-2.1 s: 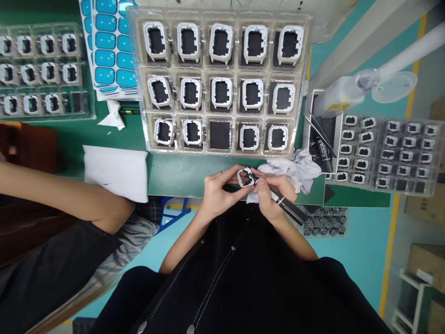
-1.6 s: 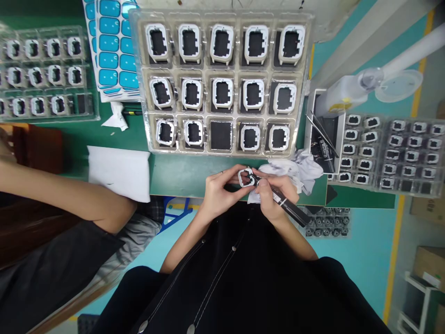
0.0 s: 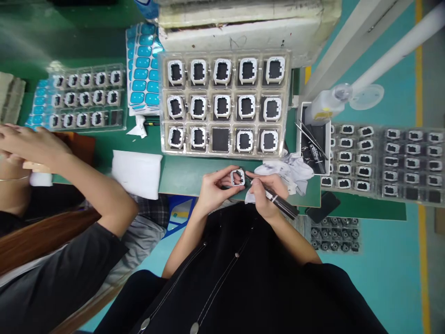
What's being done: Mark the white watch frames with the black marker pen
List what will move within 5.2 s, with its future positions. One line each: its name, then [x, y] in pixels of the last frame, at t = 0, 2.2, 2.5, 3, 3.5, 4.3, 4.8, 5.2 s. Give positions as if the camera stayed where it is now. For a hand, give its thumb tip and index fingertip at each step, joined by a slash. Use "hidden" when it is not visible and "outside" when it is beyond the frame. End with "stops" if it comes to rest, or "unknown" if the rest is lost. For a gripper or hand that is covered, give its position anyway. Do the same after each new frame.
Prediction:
black marker pen: [276, 199] hidden [282, 198] [275, 198] [270, 195] [266, 199] stops
white watch frame: [237, 177] [220, 140] stops
white watch frame: [244, 140] [234, 173] [228, 178] [243, 177] stops
left hand: [247, 190]/[241, 171] [251, 195]/[233, 179] [244, 190]/[231, 169] [250, 183]/[245, 170] [249, 181]/[246, 171] stops

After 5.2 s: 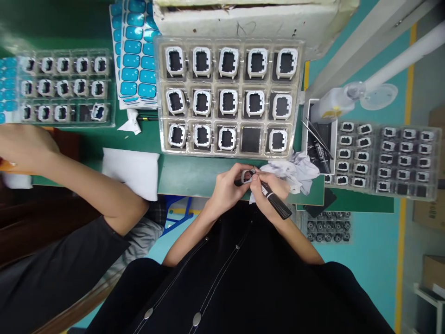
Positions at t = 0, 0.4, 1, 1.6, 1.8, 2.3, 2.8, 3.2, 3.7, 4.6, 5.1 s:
black marker pen: [273, 199] [274, 197] [280, 195] [279, 194] [279, 195] [286, 198] [294, 199] stops
white watch frame: [247, 176] [246, 176] [249, 175] [249, 177] [249, 177] [249, 178] [249, 178] [248, 179] [250, 137] stops
white watch frame: [277, 141] [277, 141] [277, 141] [277, 141] [277, 141] [277, 141] [277, 141] [277, 141] [277, 141] [241, 182] [234, 172]
left hand: [254, 179]/[253, 171] [253, 180]/[253, 171] [261, 186]/[251, 170] [257, 183]/[254, 171] [254, 182]/[254, 172] [263, 188]/[253, 170] [263, 188]/[251, 171] [262, 190]/[251, 174] [260, 149]/[259, 126] [253, 177]/[247, 165] [238, 177]/[234, 159]
right hand: [254, 176]/[251, 178] [255, 175]/[252, 178] [259, 174]/[257, 181] [258, 174]/[257, 180] [258, 173]/[255, 180] [265, 177]/[263, 187] [278, 177]/[274, 184] [281, 175]/[278, 184] [282, 175]/[276, 184] [282, 175]/[275, 183] [279, 173]/[277, 181]

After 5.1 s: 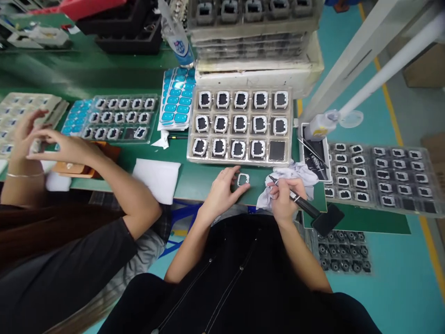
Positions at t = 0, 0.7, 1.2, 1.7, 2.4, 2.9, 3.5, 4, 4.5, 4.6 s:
black marker pen: [297, 199] [286, 199] [282, 205] stops
white watch frame: [243, 180] [255, 180] [255, 184] stops
left hand: [246, 184]/[243, 170] [260, 189]/[258, 174] [258, 189]/[259, 179] [257, 190]/[258, 179] [257, 191]/[258, 180] [257, 191]/[258, 180] [257, 191]/[258, 180] [261, 192]/[257, 179] stops
right hand: [281, 177]/[280, 186] [269, 179]/[274, 183] [261, 186]/[262, 189] stops

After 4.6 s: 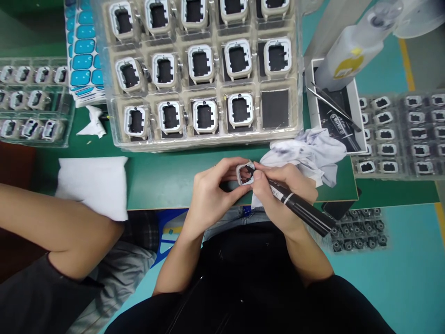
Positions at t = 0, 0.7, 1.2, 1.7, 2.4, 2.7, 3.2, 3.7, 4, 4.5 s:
black marker pen: [293, 202] [294, 202] [299, 200] [312, 204] [327, 200] [357, 201] [310, 219] [220, 182] [227, 187] [215, 171]
white watch frame: [245, 173] [246, 175] [247, 176] [247, 176] [243, 173] [272, 119] [276, 110] stops
metal tweezers: [334, 109] [334, 109] [334, 109] [334, 109] [334, 109] [334, 109] [334, 109] [334, 109] [326, 102] [335, 142]
left hand: [258, 186]/[249, 165] [259, 186]/[250, 165] [257, 186]/[251, 166] [262, 195]/[249, 163] [255, 187]/[243, 160] [280, 141]/[275, 102] [293, 184]/[286, 171] [227, 180]/[227, 153] [230, 179]/[236, 169] [217, 174]/[223, 157]
right hand: [254, 172]/[255, 179] [255, 172]/[255, 177] [258, 171]/[260, 182] [266, 176]/[272, 182] [298, 172]/[306, 164] [343, 181]/[338, 169] [285, 187]/[302, 179] [324, 154]/[320, 129] [329, 107]/[323, 107] [320, 136]/[320, 123]

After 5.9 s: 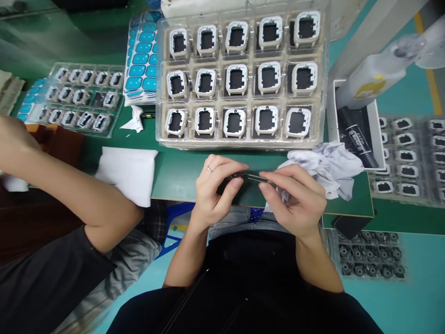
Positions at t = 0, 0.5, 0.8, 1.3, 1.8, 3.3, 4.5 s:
left hand: [240, 179]/[248, 170] [241, 178]/[248, 169] [240, 177]/[248, 167] [238, 179]/[249, 159] [238, 181]/[251, 159] [239, 179]/[244, 170] [244, 177]/[236, 172]

